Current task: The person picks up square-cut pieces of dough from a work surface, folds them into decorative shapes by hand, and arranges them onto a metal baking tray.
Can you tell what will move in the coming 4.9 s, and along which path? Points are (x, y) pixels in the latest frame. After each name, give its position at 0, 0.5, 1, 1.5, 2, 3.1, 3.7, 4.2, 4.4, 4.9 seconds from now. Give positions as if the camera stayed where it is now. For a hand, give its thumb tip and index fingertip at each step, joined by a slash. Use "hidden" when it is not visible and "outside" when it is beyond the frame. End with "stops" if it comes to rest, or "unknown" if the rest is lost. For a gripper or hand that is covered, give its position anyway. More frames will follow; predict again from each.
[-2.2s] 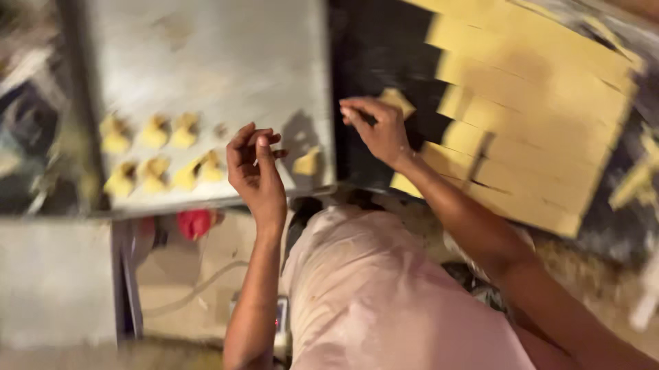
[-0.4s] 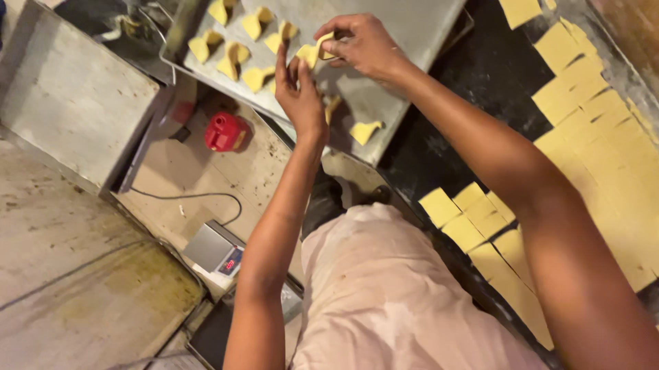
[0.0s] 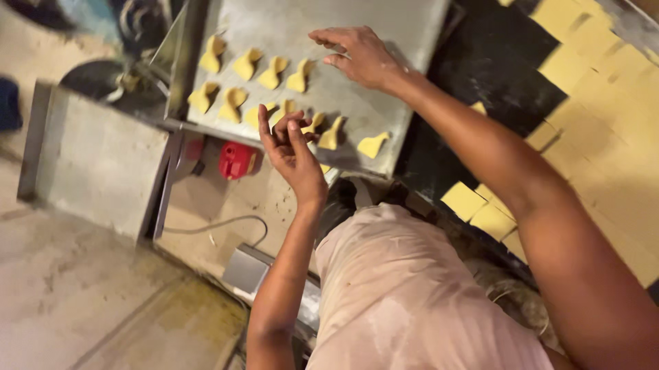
large metal baking tray: (314, 57) (314, 57) (314, 57) (314, 57) (314, 57) (314, 57) (314, 57) (314, 57) (314, 57) (327, 53)
yellow dough piece: hidden (565, 115) (591, 115) (400, 110) (323, 84) stops
yellow dough piece: hidden hidden hidden hidden hidden (582, 115) (432, 124) (351, 91) stops
left hand: (296, 122)/(265, 105) (554, 129)/(551, 116) (585, 117)/(589, 106) (397, 117)/(389, 104) (300, 132)/(258, 118) (597, 125)/(595, 110) (431, 133)/(426, 117) (311, 131)/(273, 111) (271, 154)/(227, 151) (258, 134)/(261, 135)
right hand: (329, 64)/(318, 38) (586, 202)/(587, 194) (598, 200)/(633, 177) (420, 118)/(409, 112) (330, 80)/(325, 70) (625, 213)/(649, 198) (458, 135)/(455, 121) (361, 88)/(352, 75) (389, 85)/(397, 48) (411, 85)/(408, 73)

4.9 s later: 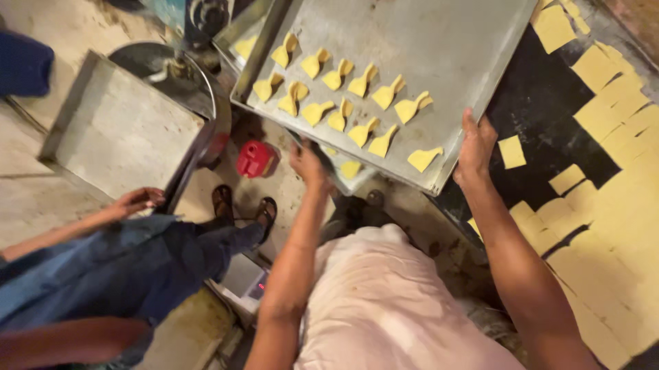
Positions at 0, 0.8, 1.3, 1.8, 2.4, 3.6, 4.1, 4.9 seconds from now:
large metal baking tray: (391, 72) (375, 81) (348, 99) (350, 83) (375, 48) (394, 79) stops
metal tray full of folded dough: (345, 170) (114, 137) (109, 145) stops
yellow dough piece: (566, 178) (566, 178) (566, 178) (566, 178) (566, 178) (564, 177) (437, 150) (402, 147)
left hand: (304, 135)/(306, 137) (113, 210)/(119, 200) (140, 189)/(144, 191) (241, 146)/(242, 132) (288, 65)/(270, 65) (556, 175)/(563, 164) (427, 146)/(427, 135) (364, 152)/(362, 103)
right hand: (468, 111)/(463, 101) (456, 115)/(449, 107) (400, 136)/(400, 126) (412, 150)/(406, 158) (490, 207)/(491, 200) (552, 208)/(576, 195) (449, 155)/(444, 147) (418, 138)/(410, 123)

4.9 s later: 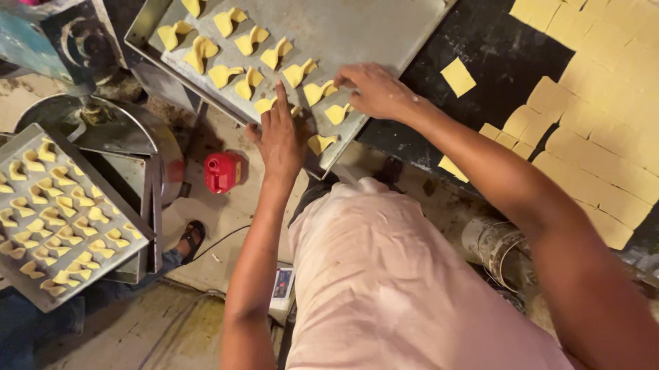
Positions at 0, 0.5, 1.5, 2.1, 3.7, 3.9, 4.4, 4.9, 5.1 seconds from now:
yellow dough piece: (458, 77) (458, 77) (458, 77) (448, 75) outside outside outside outside outside
left hand: (303, 133)/(274, 84) (301, 125)/(259, 80) (253, 93)/(217, 41) (411, 93)/(406, 53) (217, 59)/(149, 0) (207, 62)/outside (196, 55)/outside (179, 46)/outside (186, 44)/outside
right hand: (352, 96)/(337, 83) (332, 94)/(320, 71) (376, 69)/(375, 45) (448, 85)/(459, 77) outside (242, 16)/(213, 0) (242, 7)/outside (208, 10)/outside (206, 10)/outside

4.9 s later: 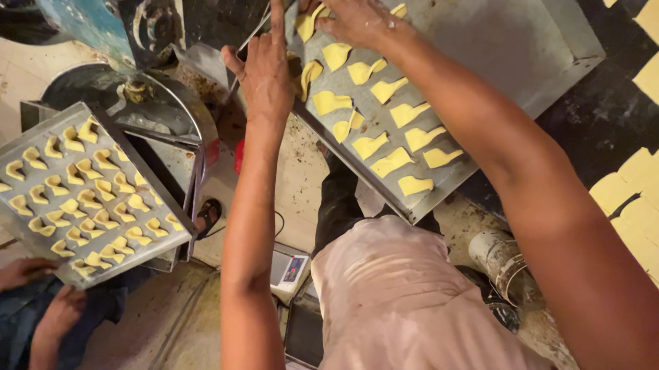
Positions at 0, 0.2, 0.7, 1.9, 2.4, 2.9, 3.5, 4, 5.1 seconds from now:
yellow dough piece: (387, 89) (387, 89) (387, 89) (387, 89) (387, 89) (387, 89) (383, 90) (407, 108) (397, 91)
yellow dough piece: hidden hidden hidden (570, 179) (396, 27) (411, 34) (419, 36) stops
yellow dough piece: (308, 23) (303, 28) (323, 23) stops
left hand: (277, 63)/(269, 2) (289, 64)/outside (445, 95)/(450, 68) (556, 169)/(557, 155) (379, 65)/(358, 39) (371, 79)/(381, 22) (347, 125)/(326, 73) (414, 99)/(397, 47) (570, 207)/(573, 191)
right hand: (318, 28)/(309, 10) (315, 28)/(302, 12) (510, 109)/(511, 102) (578, 191)/(588, 184) (414, 27)/(407, 23) (430, 47)/(429, 23) (392, 92)/(382, 66) (422, 112)/(398, 89) (578, 241)/(595, 225)

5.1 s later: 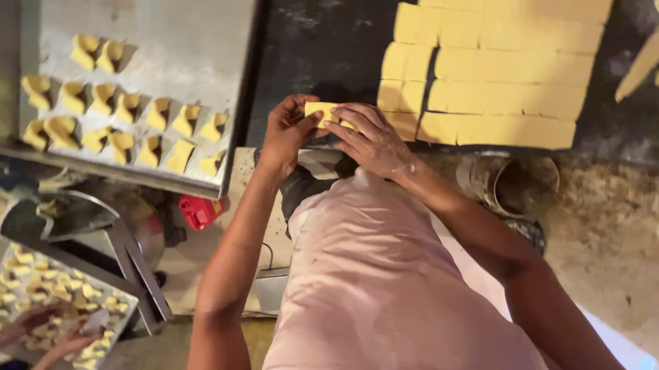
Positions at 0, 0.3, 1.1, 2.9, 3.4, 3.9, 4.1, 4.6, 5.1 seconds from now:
yellow dough piece: (327, 114) (247, 113) (140, 62) stops
left hand: (319, 114)/(317, 99) (241, 111)/(245, 99) (104, 125)/(67, 118) (97, 100)/(100, 109) (7, 101)/outside outside outside (23, 157)/outside (31, 150)/outside
right hand: (342, 141)/(333, 119) (259, 118)/(249, 110) (148, 46)/(133, 37) unknown

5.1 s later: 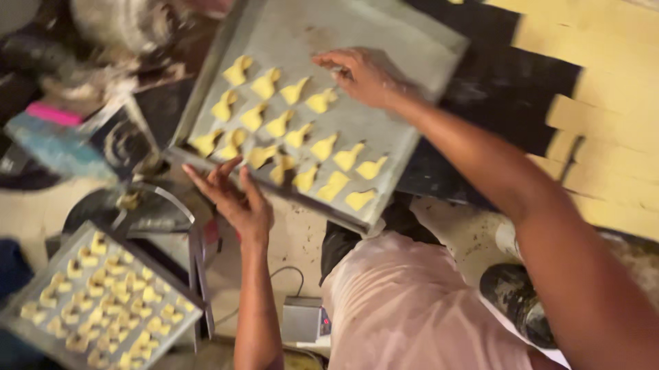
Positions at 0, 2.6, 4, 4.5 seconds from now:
left hand: (245, 169)/(186, 169) (262, 83)/(237, 65) unknown
right hand: (335, 75)/(315, 58) (335, 34)/(326, 28) unknown

